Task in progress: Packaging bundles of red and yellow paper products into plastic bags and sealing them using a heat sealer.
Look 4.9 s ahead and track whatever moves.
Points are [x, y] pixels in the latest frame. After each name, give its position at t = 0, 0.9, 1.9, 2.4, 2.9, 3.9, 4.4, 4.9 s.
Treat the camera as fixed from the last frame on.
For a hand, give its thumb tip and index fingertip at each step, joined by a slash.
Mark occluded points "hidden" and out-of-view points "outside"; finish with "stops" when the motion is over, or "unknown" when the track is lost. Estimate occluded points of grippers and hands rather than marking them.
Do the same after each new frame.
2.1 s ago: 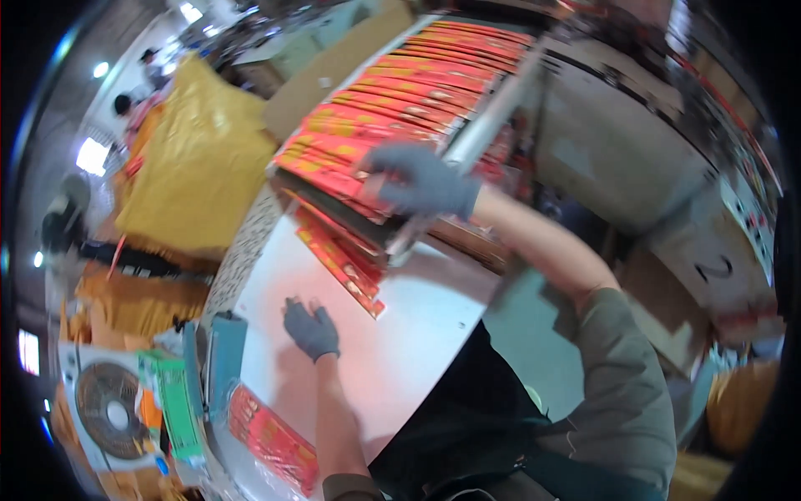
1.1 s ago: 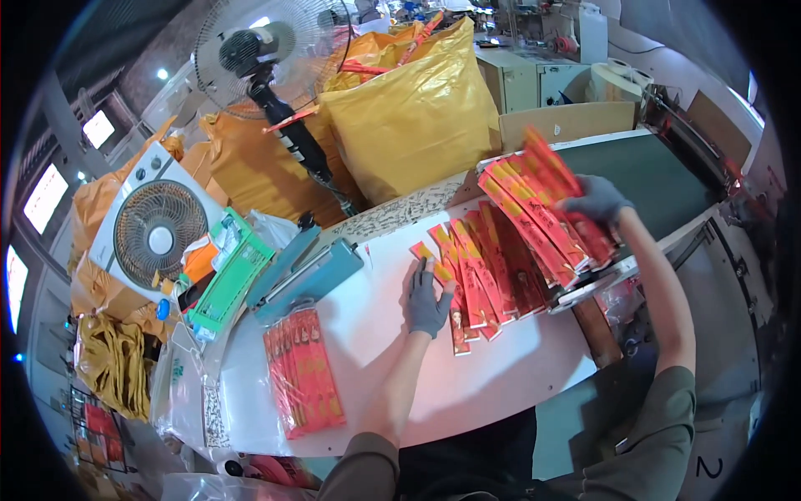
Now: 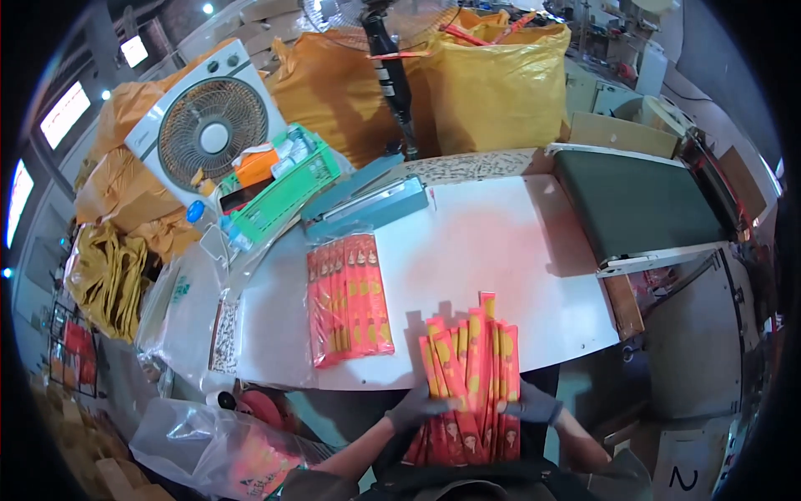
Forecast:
bundle of red and yellow paper sleeves: [468, 386] [463, 366] [419, 414] [442, 411] [441, 399] [440, 338] [392, 299] [367, 250]
clear plastic bag: hidden hidden [262, 342] [385, 331] [430, 340] [440, 332] [387, 286] [365, 245]
left hand: [461, 396]/[462, 372] [482, 376]/[440, 295] [246, 342]/[243, 344] [364, 326]/[372, 328] [439, 395]/[411, 394] [433, 282]/[433, 268] [403, 278]/[399, 257] [355, 235]/[359, 227]
right hand: [488, 403]/[491, 355] [481, 363]/[497, 282] [404, 349]/[401, 352] [432, 342]/[431, 342] [448, 378]/[456, 333] [483, 290]/[486, 247] [385, 178]/[400, 146] [387, 164]/[399, 160]

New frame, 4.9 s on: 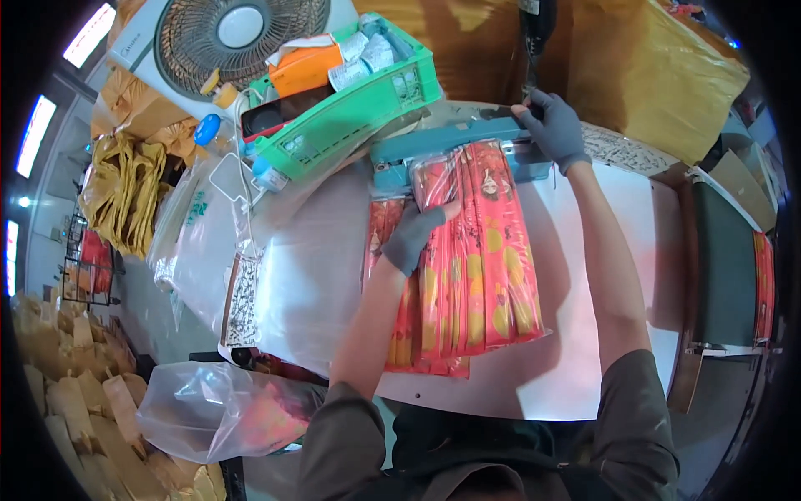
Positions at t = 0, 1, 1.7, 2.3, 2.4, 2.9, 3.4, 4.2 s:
bundle of red and yellow paper sleeves: [478, 250] [420, 319] [143, 399] [249, 452] [265, 453] [215, 455] hidden hidden
bagged pack of red paper sleeves: [398, 282] [429, 363] [184, 383] hidden hidden hidden hidden hidden
clear plastic bag: [478, 244] [418, 312] [139, 395] [249, 452] [265, 453] [215, 455] hidden hidden
large translucent sack with green print: [225, 411] [225, 411] [234, 408] [248, 437] [256, 452] [236, 406] stops
bundle of red and yellow paper sleeves: [763, 286] [763, 286] [763, 286] [763, 286] [763, 286] [763, 286] [763, 286] [682, 255]
left hand: [453, 206]/[455, 186] [408, 266]/[382, 240] [158, 418]/[150, 404] [192, 487]/[170, 467] [192, 497]/[166, 473] [139, 444]/[122, 430] [477, 355]/[486, 318] [584, 263]/[587, 239]
right hand: [513, 107]/[527, 106] [463, 285]/[455, 262] [163, 340]/[161, 314] [285, 442]/[269, 424] [289, 441]/[278, 421] [256, 379]/[250, 364] [709, 315]/[709, 299] [760, 292]/[767, 302]

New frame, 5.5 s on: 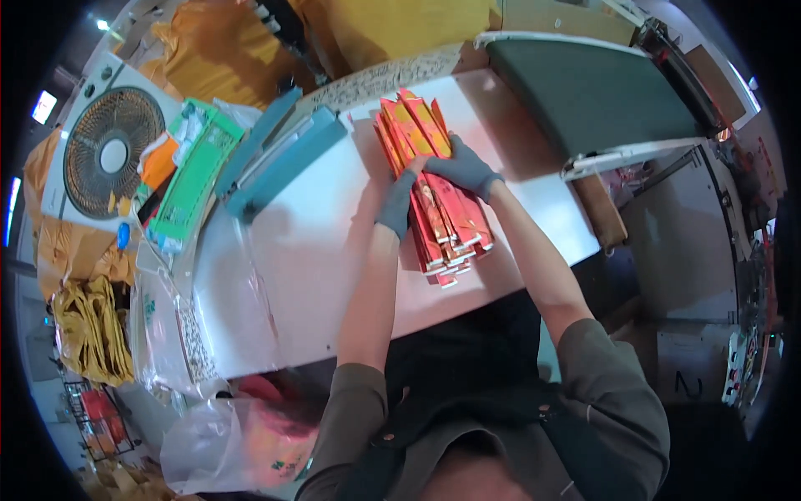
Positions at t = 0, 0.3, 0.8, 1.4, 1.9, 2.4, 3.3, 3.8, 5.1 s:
bundle of red and yellow paper sleeves: [432, 185] [437, 335] [380, 287] [390, 384] [367, 382] [372, 391] [365, 390] [379, 396] [232, 445]
clear plastic bag: hidden hidden hidden hidden [228, 331] [221, 334] [250, 331] [271, 338] [268, 398]
left hand: [408, 169]/[414, 165] [432, 341]/[428, 312] [411, 329]/[338, 233] [385, 319]/[377, 285] [235, 348]/[230, 349] [227, 340]/[224, 341] [320, 309]/[327, 309] [363, 311]/[356, 314] [287, 316]/[256, 297]
right hand: [417, 170]/[444, 143] [456, 344]/[454, 281] [418, 335]/[428, 166] [372, 307]/[362, 304] [353, 304]/[346, 306] [360, 301]/[353, 303] [344, 308]/[342, 306] [360, 298]/[341, 273] [316, 302]/[290, 259]

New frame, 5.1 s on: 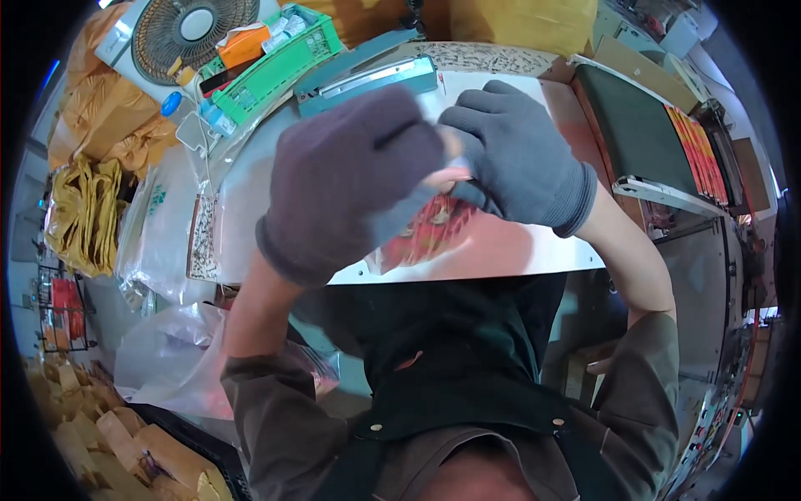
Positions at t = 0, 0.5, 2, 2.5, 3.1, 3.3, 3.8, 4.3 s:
bundle of red and yellow paper sleeves: [428, 225] [400, 162] [337, 176] stops
clear plastic bag: [428, 219] [399, 149] [337, 173] stops
left hand: [411, 180]/[418, 133] [399, 135]/[398, 123] [390, 148]/[375, 122] [462, 141]/[443, 119] unknown
right hand: [438, 182]/[433, 131] [395, 45]/[415, 13] [491, 202]/[492, 198] [479, 195]/[485, 193] [468, 194]/[468, 193] [470, 193]/[467, 192] [472, 192]/[470, 193] [638, 109]/[640, 101]

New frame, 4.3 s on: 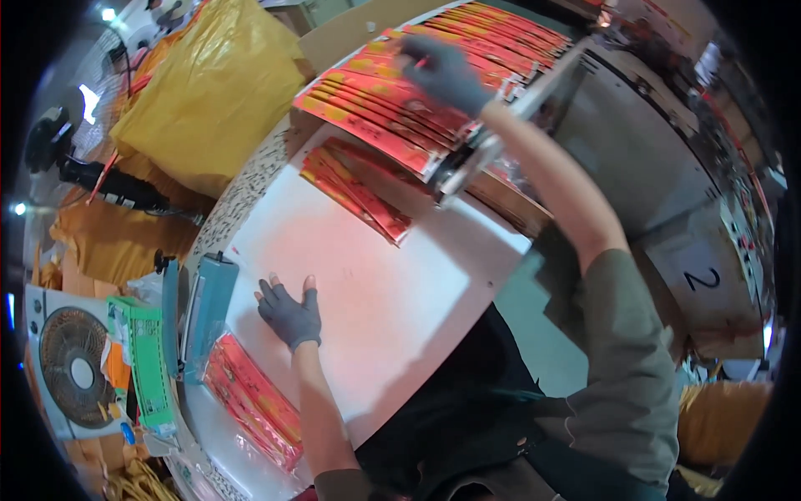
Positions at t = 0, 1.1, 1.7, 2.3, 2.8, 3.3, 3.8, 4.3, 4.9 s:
bundle of red and yellow paper sleeves: [425, 88] [331, 208] [323, 280] [311, 390] [342, 480] [378, 467] [377, 467] [385, 462] [393, 456]
clear plastic bag: hidden hidden hidden hidden hidden [230, 473] [244, 471] [266, 453] [268, 455]
left hand: [306, 281]/[270, 278] [301, 253]/[267, 254] [299, 284]/[299, 269] [376, 446]/[321, 402] [383, 476]/[295, 415] [292, 464]/[272, 451] [245, 479]/[249, 476] [305, 435]/[308, 427] [305, 422]/[306, 417]
right hand: [397, 68]/[392, 55] [332, 175]/[338, 141] [306, 275]/[314, 226] [382, 448]/[329, 375] outside/[291, 451] [320, 432]/[324, 429] [316, 433]/[318, 430] [318, 431]/[322, 422] [327, 420]/[328, 411]

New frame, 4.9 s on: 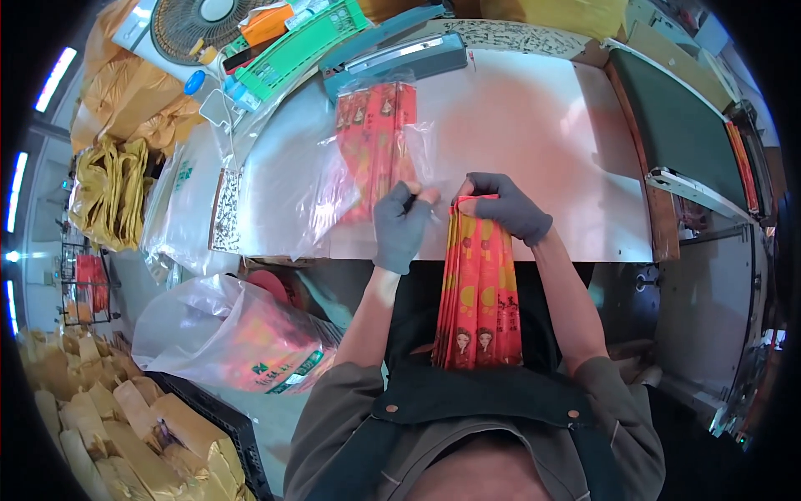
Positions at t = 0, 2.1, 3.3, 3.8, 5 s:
bundle of red and yellow paper sleeves: [373, 148] [373, 148] [373, 148] [373, 148] [352, 200]
clear plastic bag: [374, 138] [374, 138] [374, 138] [374, 138] [351, 199]
bundle of red and yellow paper sleeves: [479, 286] [465, 138] [415, 114] [418, 117] [358, 165]
clear plastic bag: [373, 182] [472, 128] [408, 102] [409, 106] [355, 154]
left hand: [427, 195]/[429, 193] [391, 63]/[383, 22] [384, 84]/[390, 82] [384, 90]/[389, 87] [316, 158]/[305, 143]
right hand: [461, 207]/[461, 205] [614, 148]/[617, 142] outside [428, 18]/[438, 15] [368, 139]/[374, 134]

